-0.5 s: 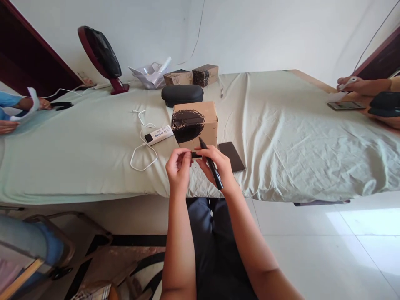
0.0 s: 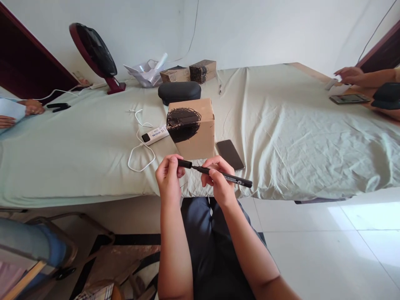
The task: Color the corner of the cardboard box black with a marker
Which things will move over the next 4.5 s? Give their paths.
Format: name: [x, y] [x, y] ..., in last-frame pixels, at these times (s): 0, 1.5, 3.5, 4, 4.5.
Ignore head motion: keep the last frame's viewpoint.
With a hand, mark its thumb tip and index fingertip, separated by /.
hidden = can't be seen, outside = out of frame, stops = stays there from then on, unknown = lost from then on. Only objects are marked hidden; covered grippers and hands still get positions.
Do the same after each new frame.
black marker: [224, 177] [229, 156] stops
dark smartphone: [230, 154] [226, 152] [202, 133] [231, 130] [233, 123]
left hand: [178, 155]/[183, 161] [211, 278]/[207, 296] unknown
right hand: [205, 168]/[202, 168] [223, 163]/[237, 148] [199, 148]/[185, 135] [243, 119]/[214, 126] [237, 119]/[236, 125]

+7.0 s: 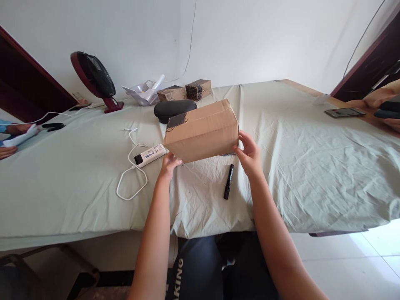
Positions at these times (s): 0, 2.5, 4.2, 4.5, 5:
cardboard box with black-colored corner: [202, 132] [205, 141] [202, 142] [196, 143] [198, 140]
left hand: [182, 161]/[180, 153] [184, 167]/[181, 152] [171, 155]/[166, 142] [166, 154]/[170, 147] [172, 154]/[167, 142]
right hand: [233, 145]/[234, 130] [222, 165]/[235, 124] [227, 152]/[243, 122] [218, 170]/[232, 123] [231, 141]/[226, 130]

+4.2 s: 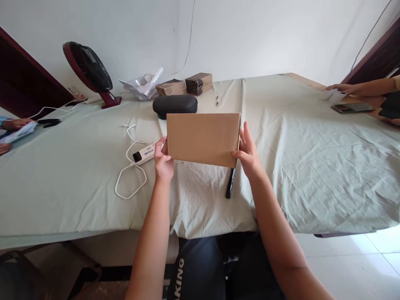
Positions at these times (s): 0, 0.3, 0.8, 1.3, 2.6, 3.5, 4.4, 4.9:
cardboard box with black-colored corner: [203, 139] [197, 141] [199, 136] [189, 139] [181, 156] [187, 155] [188, 153] [168, 149]
black marker: [231, 182] [231, 182] [231, 182] [231, 182] [241, 176] [236, 162] [210, 209] [207, 217]
right hand: [231, 151]/[247, 118] [220, 169]/[237, 119] [234, 138]/[229, 127] [215, 161]/[220, 146] [234, 164]/[231, 153] [230, 156]/[231, 154] [201, 180]/[203, 184] [194, 192]/[200, 201]

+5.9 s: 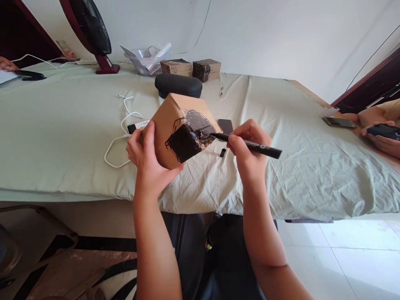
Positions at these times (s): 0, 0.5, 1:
black marker: [247, 144] [227, 159] [206, 166]
left hand: [185, 162]/[154, 121] [187, 160]/[147, 122] [182, 158]/[142, 124]
right hand: [229, 133]/[235, 143] [216, 149]/[219, 156] [195, 158]/[197, 164]

